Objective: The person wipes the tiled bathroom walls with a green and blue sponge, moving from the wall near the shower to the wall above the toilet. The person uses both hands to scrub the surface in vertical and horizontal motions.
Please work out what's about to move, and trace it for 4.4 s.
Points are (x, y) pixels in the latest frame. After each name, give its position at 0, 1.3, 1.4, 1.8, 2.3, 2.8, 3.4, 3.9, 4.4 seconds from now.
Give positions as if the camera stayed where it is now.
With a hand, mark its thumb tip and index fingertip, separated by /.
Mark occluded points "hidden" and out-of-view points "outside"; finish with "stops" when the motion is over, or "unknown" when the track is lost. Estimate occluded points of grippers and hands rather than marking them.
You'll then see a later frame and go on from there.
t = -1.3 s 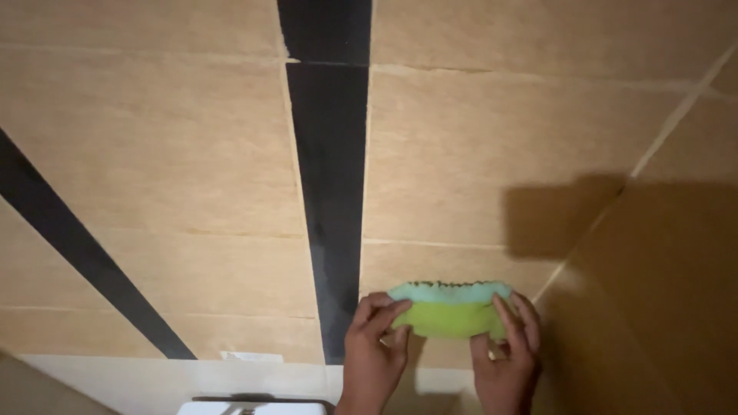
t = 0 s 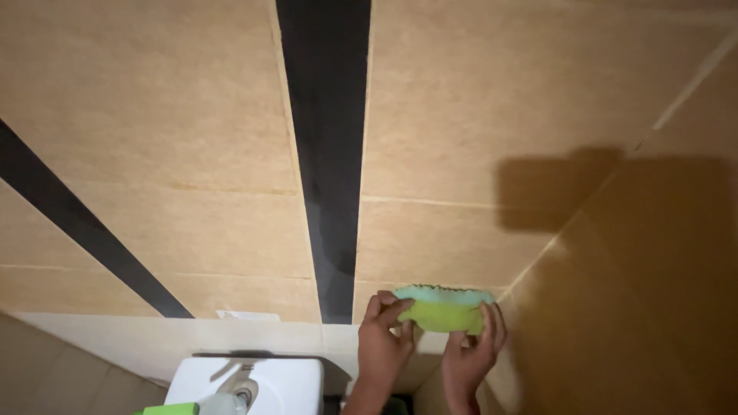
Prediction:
green and blue sponge: (443, 309) (377, 308) (371, 315) (392, 332) (423, 333) (459, 331) (448, 356) (425, 332) (424, 315)
left hand: (408, 324)/(410, 301) (339, 325)/(338, 300) (336, 330)/(335, 306) (356, 344)/(356, 322) (387, 343)/(391, 324) (419, 343)/(424, 325) (405, 369)/(406, 345) (383, 344)/(390, 322) (372, 337)/(373, 304)
right hand: (462, 324)/(482, 303) (408, 330)/(417, 299) (400, 334)/(406, 303) (418, 351)/(426, 326) (444, 341)/(452, 321) (480, 345)/(491, 321) (472, 369)/(486, 350) (444, 347)/(461, 324) (453, 334)/(470, 305)

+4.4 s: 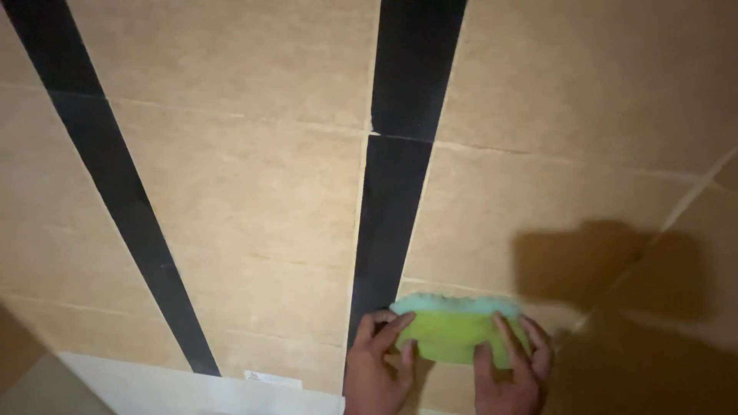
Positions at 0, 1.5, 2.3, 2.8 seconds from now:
green and blue sponge: (457, 329) (427, 281) (404, 242) (414, 217)
left hand: (408, 348)/(409, 316) (373, 295)/(375, 263) (345, 257)/(346, 220) (345, 234)/(348, 190)
right hand: (483, 349)/(500, 321) (457, 299)/(474, 265) (444, 254)/(461, 222) (459, 233)/(480, 190)

